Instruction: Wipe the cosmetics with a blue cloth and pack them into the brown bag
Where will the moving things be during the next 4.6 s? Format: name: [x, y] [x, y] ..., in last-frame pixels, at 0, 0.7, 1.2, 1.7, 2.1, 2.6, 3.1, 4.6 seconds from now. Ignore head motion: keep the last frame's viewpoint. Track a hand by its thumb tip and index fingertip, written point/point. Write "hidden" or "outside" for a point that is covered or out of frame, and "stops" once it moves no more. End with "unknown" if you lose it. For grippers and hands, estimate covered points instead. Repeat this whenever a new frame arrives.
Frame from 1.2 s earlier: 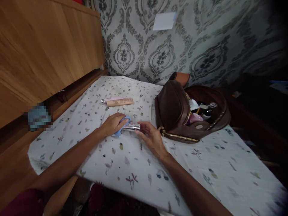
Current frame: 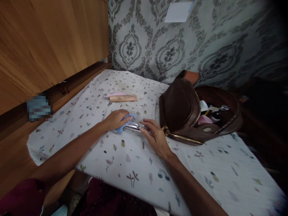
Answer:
blue cloth: [124, 124] [125, 122] [125, 123] [124, 123] [125, 123] [138, 123] [121, 121] [119, 126]
shiny silver and copper tube: [133, 126] [133, 125] [133, 126] [133, 126] [133, 126] [140, 129] [133, 123] [136, 124]
left hand: [133, 116]/[125, 121] [132, 116]/[125, 121] [132, 116]/[125, 121] [132, 117]/[127, 121] [132, 117]/[126, 121] [139, 124]/[136, 123] [129, 112]/[123, 117] [127, 115]/[133, 116]
right hand: [140, 129]/[138, 122] [140, 131]/[137, 123] [145, 125]/[144, 117] [144, 125]/[141, 121] [137, 132]/[138, 124] [136, 131]/[139, 128] [140, 129]/[141, 121] [143, 126]/[143, 122]

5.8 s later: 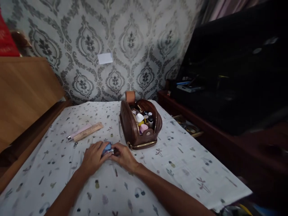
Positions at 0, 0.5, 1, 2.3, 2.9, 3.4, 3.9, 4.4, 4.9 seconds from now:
blue cloth: [107, 148] [101, 146] [97, 146] [82, 145] [78, 145] [94, 132] [114, 117] [139, 118] [137, 118]
shiny silver and copper tube: [110, 152] [105, 153] [101, 153] [96, 158] [95, 158] [99, 154] [134, 137] [162, 138] [170, 96]
left hand: [109, 151]/[109, 144] [100, 145]/[102, 145] [97, 144]/[97, 147] [74, 135]/[81, 143] [70, 138]/[77, 141] unknown
right hand: [108, 157]/[109, 150] [109, 157]/[108, 147] [107, 154]/[107, 148] [108, 164]/[106, 154] [106, 165]/[105, 153] [111, 165]/[108, 151] [147, 148]/[144, 135] [181, 141]/[176, 133] [186, 93]/[188, 93]

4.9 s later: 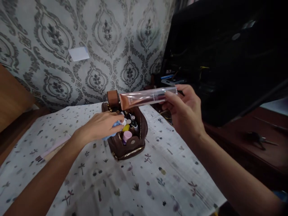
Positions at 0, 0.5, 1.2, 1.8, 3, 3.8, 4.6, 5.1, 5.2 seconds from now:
blue cloth: [115, 127] [115, 125] [104, 117] [102, 121] [101, 122] hidden [92, 160] [88, 166] [88, 166]
shiny silver and copper tube: [148, 97] [126, 95] [127, 98] [127, 103] [126, 113] stops
left hand: [123, 125]/[120, 126] [120, 125]/[119, 126] [126, 127]/[129, 118] [123, 126]/[126, 119] [123, 127]/[123, 123] [117, 120]/[123, 119] [91, 147]/[97, 145] [86, 157]/[91, 155] [86, 157]/[91, 156]
right hand: [165, 92]/[167, 92] [122, 85]/[122, 81] [118, 88]/[120, 86] [117, 93]/[119, 90] [118, 106]/[120, 102] [127, 99]/[124, 101] [125, 126]/[125, 125] [120, 131]/[110, 127] [120, 130]/[111, 126]

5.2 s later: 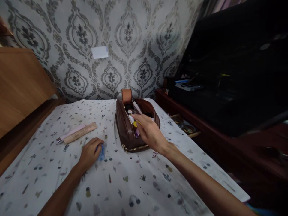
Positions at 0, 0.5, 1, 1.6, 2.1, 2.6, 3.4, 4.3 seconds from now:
blue cloth: [101, 152] [102, 152] [91, 146] [78, 149] [81, 150] [83, 160] [72, 169] [98, 143]
beige cosmetic tube: [80, 133] [80, 133] [80, 133] [87, 137] [91, 136] [95, 137] [100, 141] [93, 138]
left hand: [100, 144]/[104, 144] [100, 144]/[104, 144] [86, 137]/[90, 134] [70, 136]/[74, 133] [82, 139]/[81, 139] [91, 154]/[94, 146] [83, 154]/[85, 153] [97, 145]/[100, 143]
right hand: [137, 123]/[128, 119] [136, 124]/[133, 124] [116, 142]/[111, 144] [99, 156]/[96, 159] [101, 153]/[98, 154] [101, 150]/[99, 143] [98, 158]/[96, 150] [97, 160]/[99, 147]

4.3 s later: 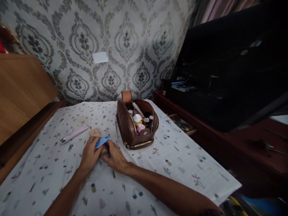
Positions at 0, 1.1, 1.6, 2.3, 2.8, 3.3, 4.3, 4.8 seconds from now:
blue cloth: [102, 142] [90, 147] [86, 149] [78, 147] [77, 146] [78, 144] [105, 144] [91, 143]
beige cosmetic tube: [97, 137] [100, 147] [97, 147] [96, 145] [98, 142] [100, 139] [95, 138] [101, 141]
left hand: [101, 143]/[104, 141] [93, 139]/[93, 135] [87, 138]/[86, 136] [76, 140]/[74, 140] [75, 138]/[74, 140] [76, 137]/[73, 139] [102, 146]/[107, 139] [88, 140]/[92, 132]
right hand: [102, 158]/[102, 145] [105, 156]/[103, 149] [104, 157]/[102, 149] [103, 155]/[103, 148] [107, 149]/[106, 144] [109, 146]/[107, 141] stops

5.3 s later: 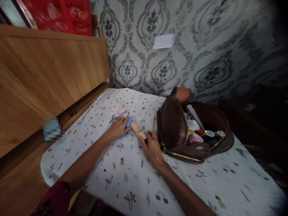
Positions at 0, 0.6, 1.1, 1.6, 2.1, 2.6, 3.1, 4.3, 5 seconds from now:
blue cloth: [128, 125] [141, 131] [139, 132] [126, 132] [124, 134] [141, 138] [123, 135] [121, 138] [117, 138]
beige cosmetic tube: [138, 130] [130, 125] [134, 130] [135, 134] [134, 136] [128, 133] [134, 137] stops
left hand: [130, 127]/[129, 116] [137, 132]/[143, 126] [139, 134]/[139, 130] [131, 123]/[128, 121] [128, 122]/[125, 122] [141, 137]/[140, 133] [128, 124]/[126, 124] [129, 127]/[126, 129] [138, 134]/[134, 133]
right hand: [141, 137]/[141, 134] [140, 140]/[136, 138] [137, 138]/[139, 136] [137, 140]/[139, 135] [137, 142]/[140, 137] [136, 143]/[140, 140] [136, 144]/[139, 139] [136, 144]/[139, 135] [136, 144]/[138, 140]

